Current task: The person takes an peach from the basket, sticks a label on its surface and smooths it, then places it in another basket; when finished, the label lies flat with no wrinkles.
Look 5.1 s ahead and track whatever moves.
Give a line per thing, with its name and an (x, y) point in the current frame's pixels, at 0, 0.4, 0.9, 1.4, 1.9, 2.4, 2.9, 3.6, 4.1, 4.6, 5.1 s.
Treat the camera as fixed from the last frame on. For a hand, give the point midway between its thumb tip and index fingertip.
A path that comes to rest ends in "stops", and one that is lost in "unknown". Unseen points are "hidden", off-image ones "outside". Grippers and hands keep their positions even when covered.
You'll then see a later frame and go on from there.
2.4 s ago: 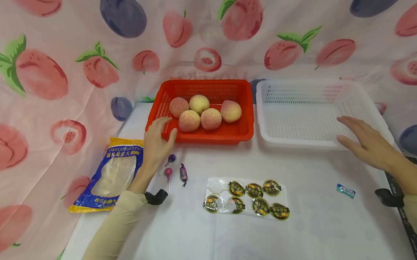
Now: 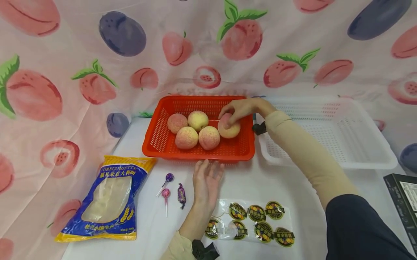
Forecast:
pink and yellow peach: (229, 126) (236, 121) (261, 133) (265, 173) (258, 183) (254, 183) stops
black and gold oval sticker: (275, 210) (275, 210) (275, 210) (275, 210) (275, 210) (275, 210) (275, 210) (278, 211) (268, 202) (259, 193) (251, 185)
left hand: (207, 162) (209, 161) (205, 156) (205, 154) (207, 157) (234, 191) (232, 202) (234, 206) (233, 205) (236, 182) (261, 179)
right hand: (224, 123) (234, 117) (260, 129) (267, 169) (256, 180) (265, 174) (276, 203) (280, 207) (274, 200) (263, 191) (258, 180)

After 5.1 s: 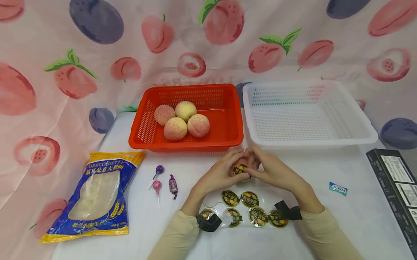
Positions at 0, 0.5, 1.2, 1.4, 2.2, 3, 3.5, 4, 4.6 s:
pink and yellow peach: (242, 166) (242, 168) (241, 169) (242, 169) (243, 171) (246, 171) (242, 167) (255, 149) (284, 103)
black and gold oval sticker: (240, 170) (242, 172) (242, 174) (242, 174) (246, 176) (246, 176) (244, 172) (257, 157) (288, 104)
left hand: (250, 164) (248, 165) (247, 161) (247, 162) (251, 172) (251, 170) (246, 164) (257, 146) (286, 95)
right hand: (247, 165) (251, 166) (249, 171) (251, 171) (258, 174) (316, 146) unknown

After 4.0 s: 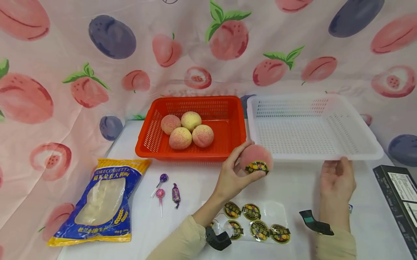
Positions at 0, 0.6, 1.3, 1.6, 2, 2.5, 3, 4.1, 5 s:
pink and yellow peach: (256, 160) (285, 116) (301, 109) (305, 115) (303, 122) stops
black and gold oval sticker: (257, 168) (288, 118) (306, 108) (310, 115) (308, 122) stops
left hand: (258, 157) (288, 109) (306, 102) (309, 110) (307, 115) (302, 111) (249, 140) (189, 157) (188, 156)
right hand: (346, 155) (342, 157) (338, 158) (338, 158) (338, 157) (337, 158) (352, 163) (231, 119) (200, 125)

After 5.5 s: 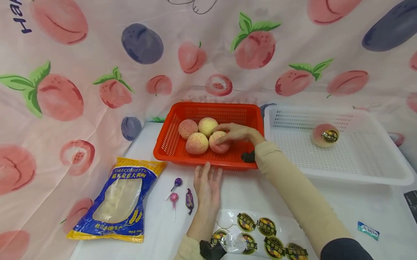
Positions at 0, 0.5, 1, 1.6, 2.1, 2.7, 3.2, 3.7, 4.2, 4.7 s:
pink and yellow peach: (220, 142) (224, 136) (241, 133) (268, 166) (274, 199) (270, 191) (265, 188) stops
black and gold oval sticker: (246, 222) (246, 222) (246, 222) (246, 222) (246, 222) (246, 222) (246, 222) (245, 218) (244, 210) (266, 193)
left hand: (208, 162) (208, 162) (208, 162) (209, 163) (210, 162) (239, 189) (243, 206) (247, 216) (247, 207) (264, 192)
right hand: (216, 137) (221, 130) (240, 126) (271, 157) (276, 190) (266, 186) (258, 184) (265, 189) (268, 197) (271, 199)

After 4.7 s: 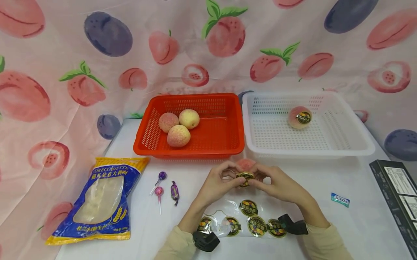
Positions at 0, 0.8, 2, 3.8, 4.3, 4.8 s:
pink and yellow peach: (246, 170) (244, 170) (243, 174) (245, 175) (239, 177) (250, 133)
black and gold oval sticker: (245, 178) (248, 177) (242, 180) (247, 181) (241, 184) (252, 140)
left hand: (244, 176) (244, 166) (246, 169) (248, 171) (242, 172) (250, 128)
right hand: (250, 182) (253, 170) (249, 173) (327, 151) (339, 149) unknown

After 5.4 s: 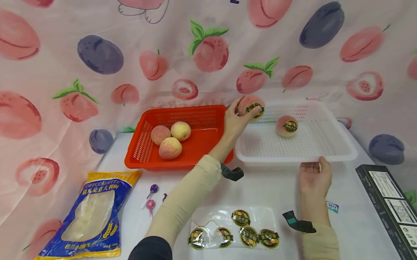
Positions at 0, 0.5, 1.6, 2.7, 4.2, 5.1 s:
pink and yellow peach: (251, 108) (264, 111) (266, 123) (266, 128) stops
black and gold oval sticker: (255, 110) (269, 111) (272, 124) (271, 129) stops
left hand: (252, 101) (267, 103) (269, 116) (258, 118) (184, 160) (183, 161)
right hand: (323, 154) (323, 155) (322, 155) (335, 158) (193, 109) (178, 126)

